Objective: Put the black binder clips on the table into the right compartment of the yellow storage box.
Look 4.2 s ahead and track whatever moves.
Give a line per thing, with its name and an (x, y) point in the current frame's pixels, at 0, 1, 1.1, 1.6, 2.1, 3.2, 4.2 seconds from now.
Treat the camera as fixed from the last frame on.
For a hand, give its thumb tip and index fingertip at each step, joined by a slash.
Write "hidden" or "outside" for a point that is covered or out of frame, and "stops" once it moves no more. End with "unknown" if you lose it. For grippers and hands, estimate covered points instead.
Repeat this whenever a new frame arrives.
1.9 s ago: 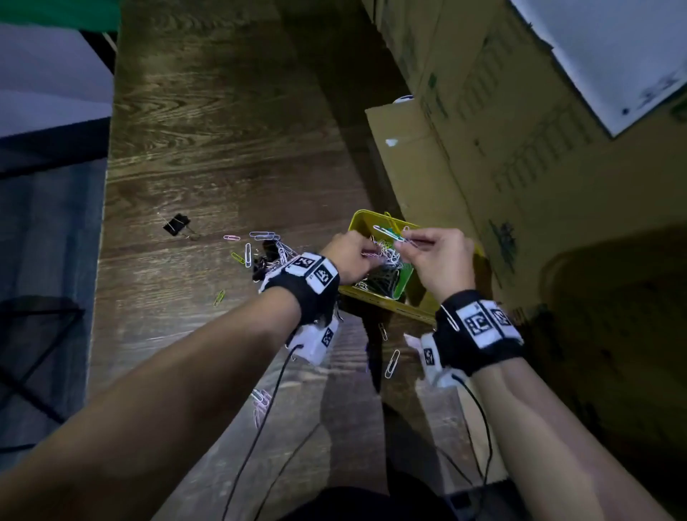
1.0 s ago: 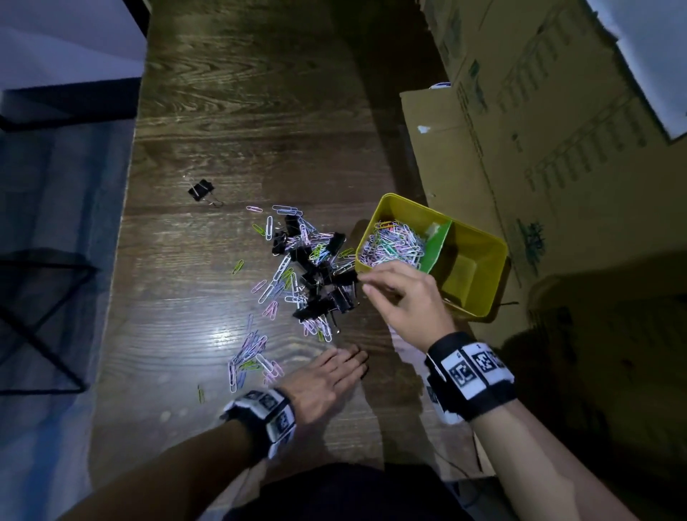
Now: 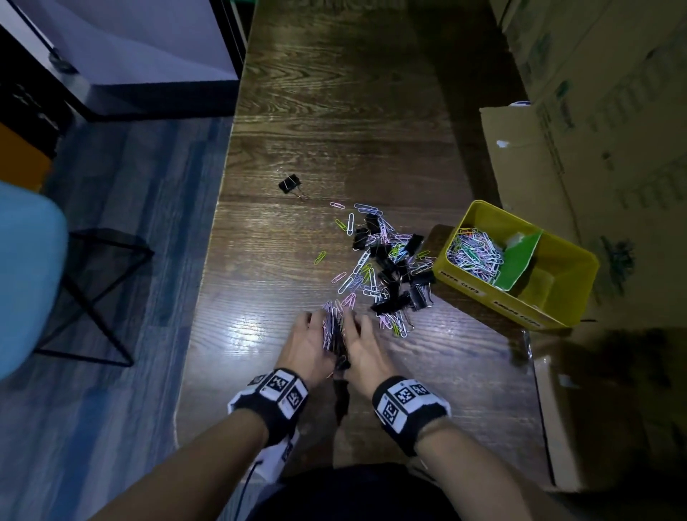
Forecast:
bunch of colored paper clips: (334, 331) (335, 347) (334, 346) (335, 320) (483, 234) hidden hidden
left hand: (327, 357)/(324, 311) (327, 345)/(336, 337) (326, 343)/(337, 332) (320, 327)/(321, 313) (460, 235)/(463, 226) (348, 309)/(337, 282) (328, 335)/(339, 319)
right hand: (344, 373)/(345, 307) (343, 345)/(334, 330) (343, 346)/(337, 334) (347, 319)/(349, 312) (484, 238)/(488, 238) (408, 270)/(403, 257) (370, 337)/(354, 312)

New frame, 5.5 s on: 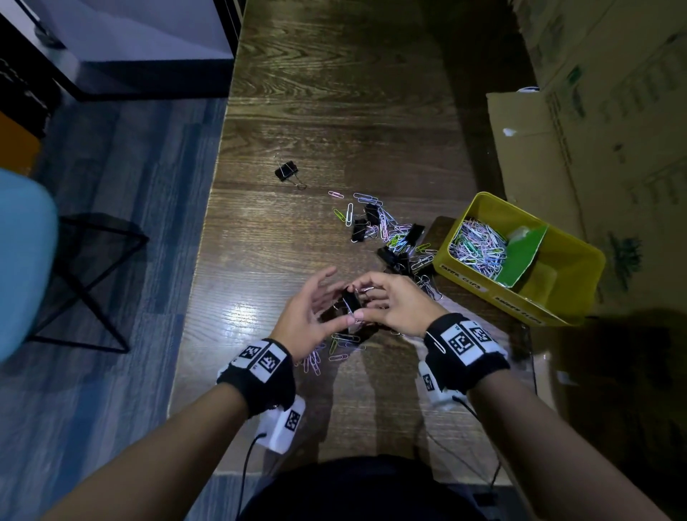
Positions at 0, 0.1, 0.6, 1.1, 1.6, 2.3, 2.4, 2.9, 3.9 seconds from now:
bunch of colored paper clips: (325, 350) (325, 350) (325, 350) (325, 350) (321, 342) (349, 341) (351, 337) (472, 251) hidden
black binder clip: (350, 303) (350, 300) (361, 302) (344, 282) (347, 276) (347, 276) (347, 276) hidden hidden
left hand: (355, 321)/(338, 271) (353, 319)/(341, 273) (359, 321)/(358, 294) (318, 325)/(322, 322) (325, 357)/(305, 315) (338, 342)/(347, 341) (340, 337)/(346, 327) (444, 262)/(455, 243) (394, 314)/(410, 269)
right hand: (353, 318)/(348, 291) (354, 318)/(349, 291) (362, 316)/(353, 291) (348, 290)/(342, 270) (331, 381)/(343, 308) (352, 336)/(352, 325) (353, 332)/(353, 323) (453, 257)/(463, 251) (407, 316)/(418, 271)

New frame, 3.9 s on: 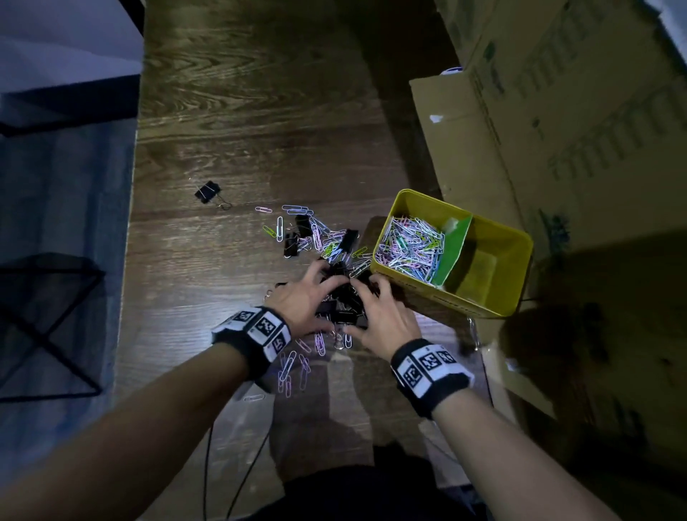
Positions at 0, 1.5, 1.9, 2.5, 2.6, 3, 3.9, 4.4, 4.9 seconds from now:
black binder clip: (303, 226) (303, 226) (303, 226) (303, 226) (303, 226) (303, 226) (303, 226) (294, 221) (249, 187)
black binder clip: (291, 245) (291, 245) (291, 245) (291, 245) (291, 245) (289, 246) (308, 182) (315, 188) (315, 188)
black binder clip: hidden (369, 280) (369, 280) (369, 280) (369, 280) (368, 280) (387, 279) hidden hidden
black binder clip: hidden hidden hidden (272, 270) (262, 270) (255, 285) stops
bunch of black binder clips: hidden (361, 318) (395, 320) (422, 319) (426, 321) hidden hidden hidden hidden
left hand: (333, 329)/(345, 279) (248, 274)/(241, 251) (352, 293)/(336, 265) (280, 278)/(277, 269) (261, 281)/(260, 272) (294, 268)/(289, 235) (321, 194)/(310, 156) (303, 235)/(301, 215) (260, 188)/(255, 175)
right hand: (346, 329)/(353, 279) (356, 330)/(368, 318) (389, 330)/(398, 312) (420, 333)/(428, 310) (425, 336)/(429, 312) (373, 305)/(367, 284) (386, 280)/(382, 270) (364, 259)/(378, 250) (344, 234)/(351, 224)

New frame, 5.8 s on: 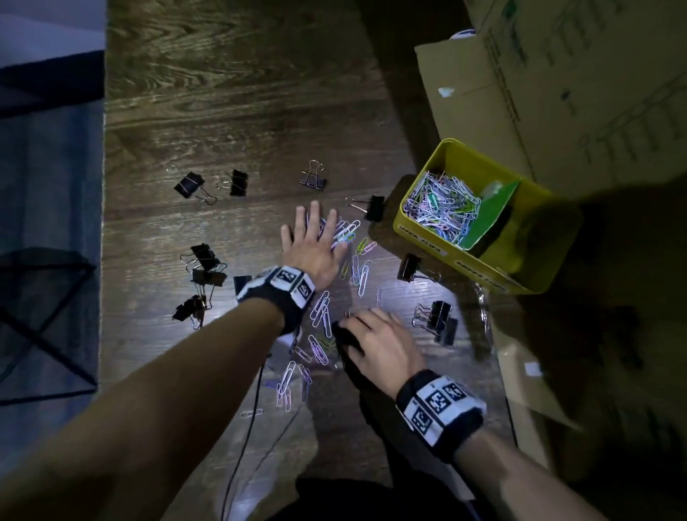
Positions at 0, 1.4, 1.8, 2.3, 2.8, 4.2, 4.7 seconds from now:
black binder clip: (343, 336) (442, 319) stops
bunch of colored paper clips: (343, 242) (325, 323) (321, 328) (319, 345) (329, 345) (345, 265) (466, 198)
bunch of colored paper clips: hidden hidden hidden hidden hidden (414, 283) (528, 161)
left hand: (345, 241)/(334, 211) (295, 358)/(294, 321) (279, 334)/(288, 300) (279, 382)/(281, 370) (320, 385)/(314, 380) (345, 283)/(341, 274) (456, 217)/(451, 207)
right hand: (351, 359)/(343, 334) (346, 316)/(358, 277) (325, 313)/(339, 265) (312, 362)/(308, 319) (329, 394)/(341, 327) (406, 290)/(413, 272) (503, 182)/(520, 171)

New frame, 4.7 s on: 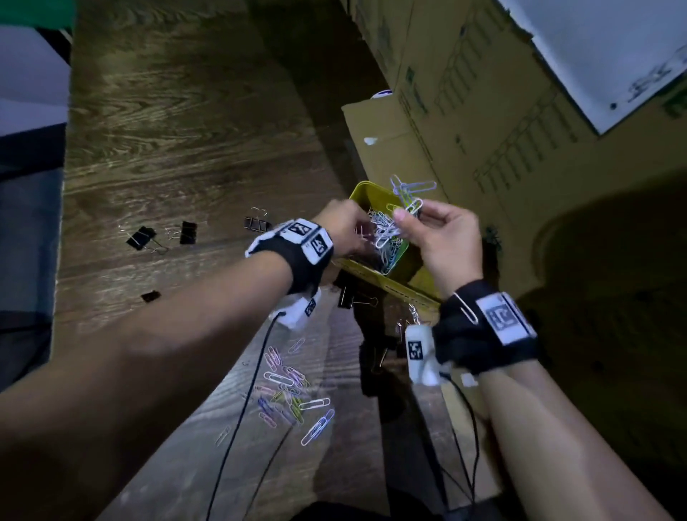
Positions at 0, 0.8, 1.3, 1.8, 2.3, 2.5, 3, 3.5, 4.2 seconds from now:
bunch of colored paper clips: (292, 395) (292, 395) (273, 406) (277, 403) (279, 396) (279, 390) (314, 360) (392, 225) hidden
left hand: (373, 247)/(369, 238) (284, 380)/(305, 357) (253, 423)/(259, 403) (278, 428)/(280, 369) (284, 396)/(282, 383) (285, 393)/(280, 380) (278, 340)/(273, 330) (374, 238)/(378, 234) (307, 323)/(318, 315)
right hand: (393, 216)/(399, 206) (310, 393)/(313, 373) (303, 409)/(303, 403) (284, 435)/(303, 374) (294, 397)/(293, 384) (292, 393)/(292, 381) (308, 356)/(312, 343) (381, 225)/(392, 206) (331, 248)/(330, 238)

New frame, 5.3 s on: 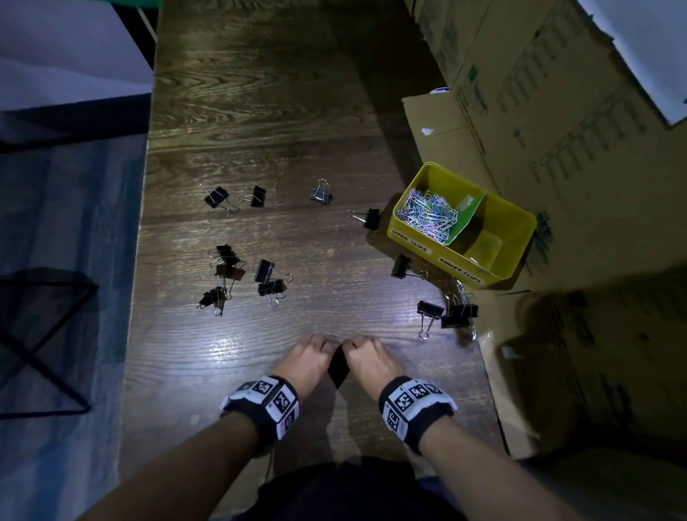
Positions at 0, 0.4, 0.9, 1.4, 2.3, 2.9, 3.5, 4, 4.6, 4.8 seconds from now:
black binder clip: (216, 197) (216, 197) (216, 197) (216, 197) (216, 197) (216, 197) (216, 197) (216, 197) (230, 192) hidden
black binder clip: (400, 266) (400, 266) (400, 266) (400, 266) (400, 266) (400, 266) (400, 266) (382, 252) hidden hidden
black binder clip: (264, 271) (264, 271) (264, 271) (264, 271) (264, 271) (264, 271) (264, 271) (277, 245) (312, 262) (312, 262)
black binder clip: (270, 288) (270, 288) (270, 288) (270, 288) (270, 288) (270, 288) (270, 288) (272, 276) (306, 309) (306, 309)
bunch of colored paper clips: (331, 344) (328, 345) (356, 339) hidden hidden (437, 199) hidden hidden hidden hidden
left hand: (329, 370)/(330, 356) (316, 338)/(319, 331) (294, 332)/(301, 328) (330, 337)/(307, 349) (355, 255)/(353, 254) (433, 199)/(440, 195) (235, 265)/(230, 249) (296, 288)/(289, 244) (261, 200)/(248, 168) (301, 223)/(305, 206)
right hand: (359, 353)/(350, 345) (350, 353)/(353, 350) (352, 342)/(351, 340) (350, 316)/(369, 337) (428, 240)/(421, 252) (443, 190)/(439, 179) (417, 309)/(447, 279) (338, 280)/(361, 249) (303, 207)/(309, 174) (310, 221)/(311, 195)

